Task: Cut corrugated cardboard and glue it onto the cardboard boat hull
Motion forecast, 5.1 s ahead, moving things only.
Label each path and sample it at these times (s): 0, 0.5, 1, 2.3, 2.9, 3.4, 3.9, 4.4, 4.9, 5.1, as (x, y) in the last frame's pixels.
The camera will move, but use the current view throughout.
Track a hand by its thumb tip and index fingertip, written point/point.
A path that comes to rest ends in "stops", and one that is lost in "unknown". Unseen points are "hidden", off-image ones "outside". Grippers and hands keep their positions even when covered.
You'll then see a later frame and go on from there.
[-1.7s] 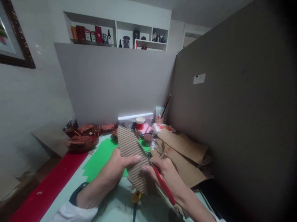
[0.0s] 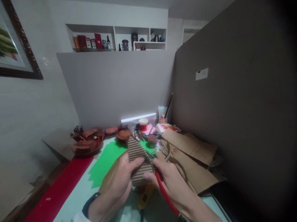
leaf-shaped corrugated cardboard piece: (139, 165) (142, 169) (146, 177) (136, 163) (132, 157) (136, 175) (129, 154) (137, 157) (138, 157) (135, 159)
red-handled scissors: (159, 179) (159, 180) (162, 181) (166, 163) (169, 156) (173, 150) (164, 163) (154, 178) stops
left hand: (146, 156)/(145, 155) (152, 160)/(150, 151) (155, 163)/(154, 156) (125, 139)/(128, 137) (113, 152)/(116, 148) (142, 166)/(142, 166) (130, 139)/(129, 138) (136, 146)/(135, 137) (137, 147)/(136, 138) (134, 144)/(134, 138)
right hand: (145, 174)/(156, 179) (145, 170)/(153, 176) (147, 167)/(159, 179) (154, 164)/(150, 158) (156, 154)/(162, 149) (162, 149)/(164, 143) unknown

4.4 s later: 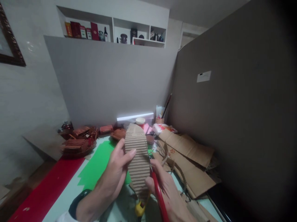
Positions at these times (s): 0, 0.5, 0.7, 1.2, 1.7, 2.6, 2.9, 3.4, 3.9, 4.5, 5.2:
leaf-shaped corrugated cardboard piece: (138, 160) (138, 161) (135, 163) (138, 163) (138, 167) (142, 172) (141, 174) (146, 185) (146, 188) (145, 191) (106, 184)
red-handled scissors: (156, 184) (158, 181) (155, 181) (155, 182) (154, 181) (158, 180) (157, 181) (161, 183) (164, 182) (174, 166) (172, 168)
left hand: (137, 149)/(135, 138) (138, 149)/(136, 139) (135, 146)/(134, 139) (139, 151)/(139, 143) (139, 149)/(139, 144) (144, 158)/(146, 151) (140, 148)/(143, 145) (146, 157)/(150, 153) unknown
right hand: (144, 178)/(141, 167) (146, 174)/(143, 174) (146, 175)/(143, 177) (145, 179)/(144, 179) (142, 179)/(147, 181) (146, 178)/(153, 185) (143, 182)/(158, 186) (147, 181)/(161, 187) (148, 180)/(167, 188) (166, 160)/(169, 167) (122, 219)/(116, 183)

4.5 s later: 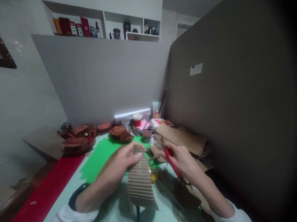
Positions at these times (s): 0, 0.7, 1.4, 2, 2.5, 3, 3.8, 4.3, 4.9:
leaf-shaped corrugated cardboard piece: (140, 179) (107, 177) (106, 185) (114, 177) (117, 174) (117, 175) (118, 176) (119, 176) (128, 144)
brown cardboard boat hull: (111, 164) (111, 164) (111, 164) (111, 164) (111, 164) (111, 164) (111, 164) (115, 177) (127, 144)
left hand: (144, 155)/(147, 154) (116, 140)/(118, 140) (125, 149)/(126, 147) (122, 144)/(122, 142) stops
right hand: (161, 152)/(164, 157) (121, 204)/(115, 174) (106, 218)/(101, 197) (112, 204)/(111, 201) (108, 214)/(109, 207) (110, 213)/(106, 206) outside (117, 205)/(117, 215) (145, 147)/(145, 144)

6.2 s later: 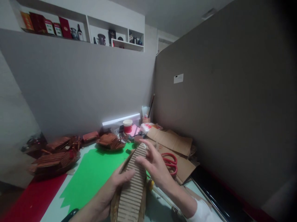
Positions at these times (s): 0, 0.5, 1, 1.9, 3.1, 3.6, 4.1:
leaf-shaped corrugated cardboard piece: (133, 186) (155, 180) (142, 186) (135, 170) (125, 153) (127, 154) (127, 158)
red-handled scissors: (167, 163) (167, 163) (167, 163) (161, 160) hidden (150, 177) (149, 174)
brown cardboard boat hull: (130, 188) (125, 183) (122, 192) (118, 192) stops
left hand: (138, 167)/(137, 152) (123, 153)/(136, 158) (130, 165)/(130, 158) (133, 150)/(135, 145) (121, 140)/(125, 136) (123, 142)/(124, 136) (122, 142)/(122, 136)
right hand: (137, 158)/(138, 140) (143, 147)/(145, 157) (141, 150)/(143, 161) (163, 163)/(162, 161) unknown

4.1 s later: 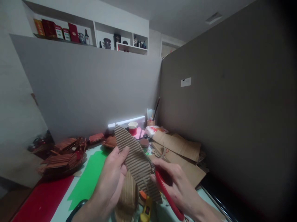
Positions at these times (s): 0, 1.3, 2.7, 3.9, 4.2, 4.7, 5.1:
leaf-shaped corrugated cardboard piece: (137, 163) (139, 162) (143, 167) (141, 180) (143, 186) (142, 190) (133, 181)
red-handled scissors: (160, 181) (162, 181) (167, 183) (169, 177) (170, 176) (173, 178) (166, 176)
left hand: (132, 147)/(132, 140) (137, 149)/(136, 146) (143, 155)/(144, 152) (148, 154)/(147, 146) (152, 161)/(152, 153) (150, 159)/(153, 155) (125, 143)/(124, 147)

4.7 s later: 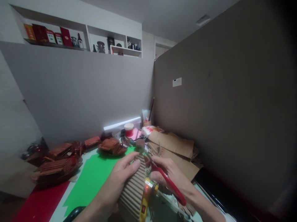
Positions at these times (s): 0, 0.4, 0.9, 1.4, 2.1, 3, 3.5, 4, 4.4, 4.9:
leaf-shaped corrugated cardboard piece: (134, 188) (126, 180) (131, 164) (127, 161) (128, 162) (129, 163) (130, 165) (131, 165) stops
red-handled scissors: (162, 174) (157, 172) (161, 169) (157, 173) (155, 183) stops
left hand: (142, 157)/(145, 154) (117, 144)/(117, 148) (115, 142)/(115, 141) (135, 153)/(135, 149) (137, 157)/(137, 151) (139, 156)/(138, 150) (139, 157)/(138, 147) (138, 155)/(136, 151) (135, 152)/(136, 153) (139, 156)/(139, 155)
right hand: (148, 172)/(149, 172) (145, 174)/(144, 169) (147, 168)/(147, 161) (143, 176)/(143, 171) (138, 182)/(152, 188) unknown

